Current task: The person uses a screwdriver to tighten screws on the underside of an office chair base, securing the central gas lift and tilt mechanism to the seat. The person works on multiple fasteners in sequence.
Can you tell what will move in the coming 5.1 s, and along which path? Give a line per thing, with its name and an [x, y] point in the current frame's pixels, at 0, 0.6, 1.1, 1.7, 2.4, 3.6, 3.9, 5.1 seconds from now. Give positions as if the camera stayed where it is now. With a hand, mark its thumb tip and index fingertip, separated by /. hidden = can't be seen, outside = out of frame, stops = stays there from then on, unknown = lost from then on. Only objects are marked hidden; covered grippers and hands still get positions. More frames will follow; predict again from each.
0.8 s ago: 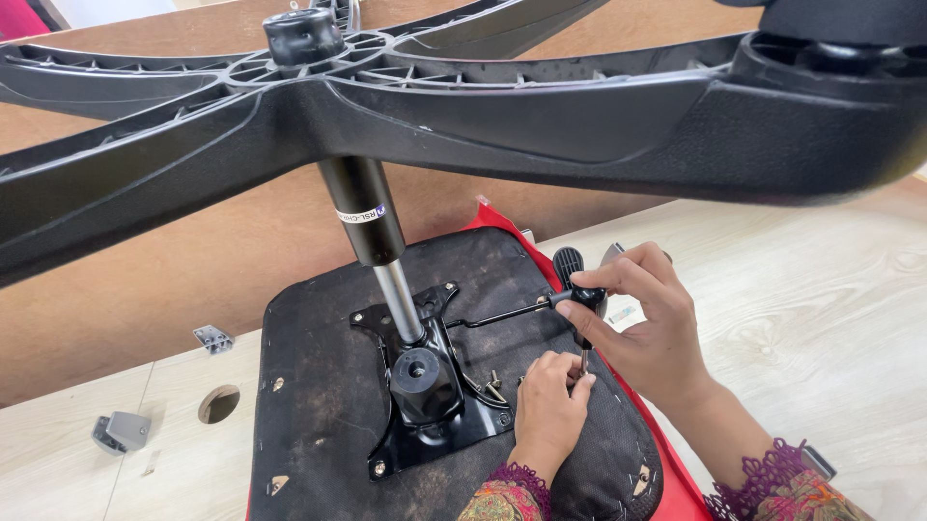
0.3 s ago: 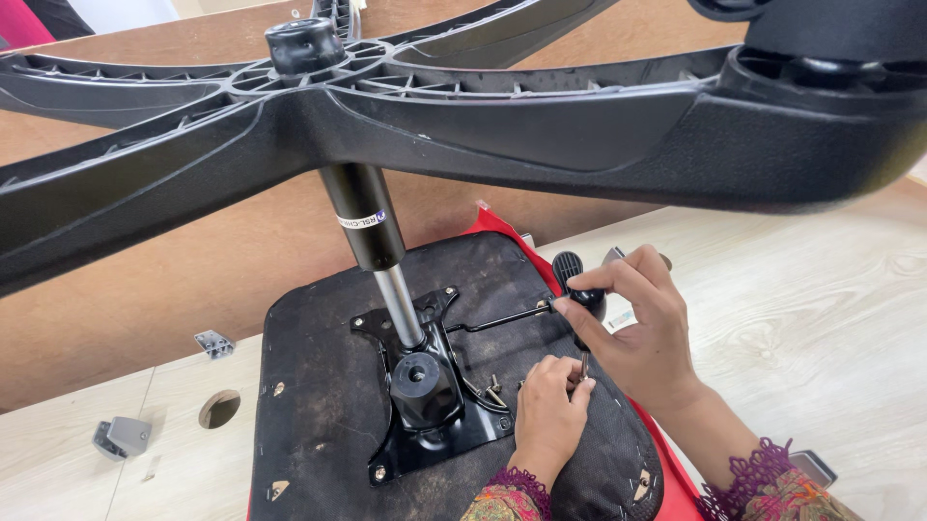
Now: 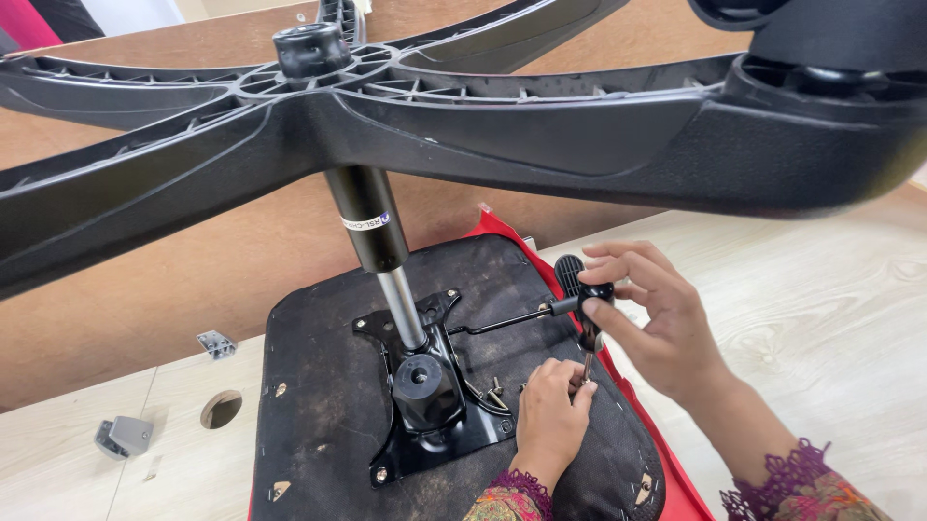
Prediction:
right hand: [588, 306]/[585, 283] [583, 314]/[587, 280] [579, 310]/[581, 282] [576, 309]/[574, 281] [580, 306]/[569, 280] [569, 313]/[577, 285] [578, 302]/[564, 278] [589, 297]/[578, 276]

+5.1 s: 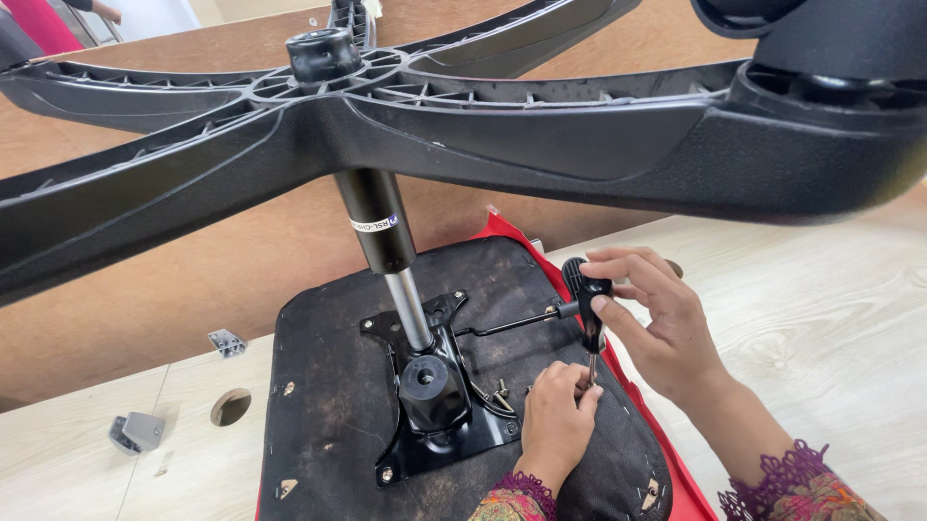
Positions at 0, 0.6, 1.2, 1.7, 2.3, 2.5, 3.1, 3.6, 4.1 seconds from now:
right hand: [594, 299]/[584, 277] [578, 313]/[588, 288] [563, 315]/[582, 290] [574, 308]/[583, 290] [592, 298]/[585, 275] [570, 312]/[591, 289] [570, 307]/[581, 287] [582, 299]/[572, 278] [561, 310]/[575, 279]

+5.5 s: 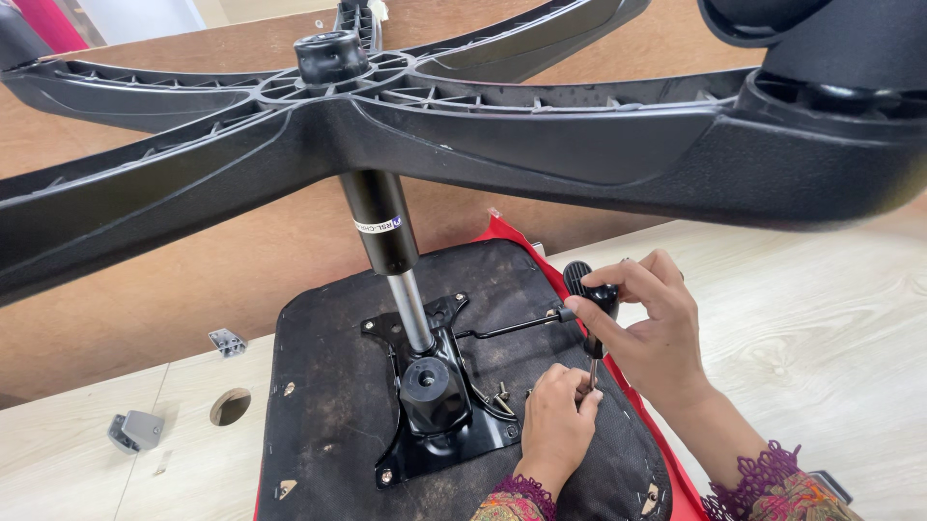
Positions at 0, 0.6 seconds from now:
right hand: [570, 305]/[589, 285] [568, 305]/[567, 287]

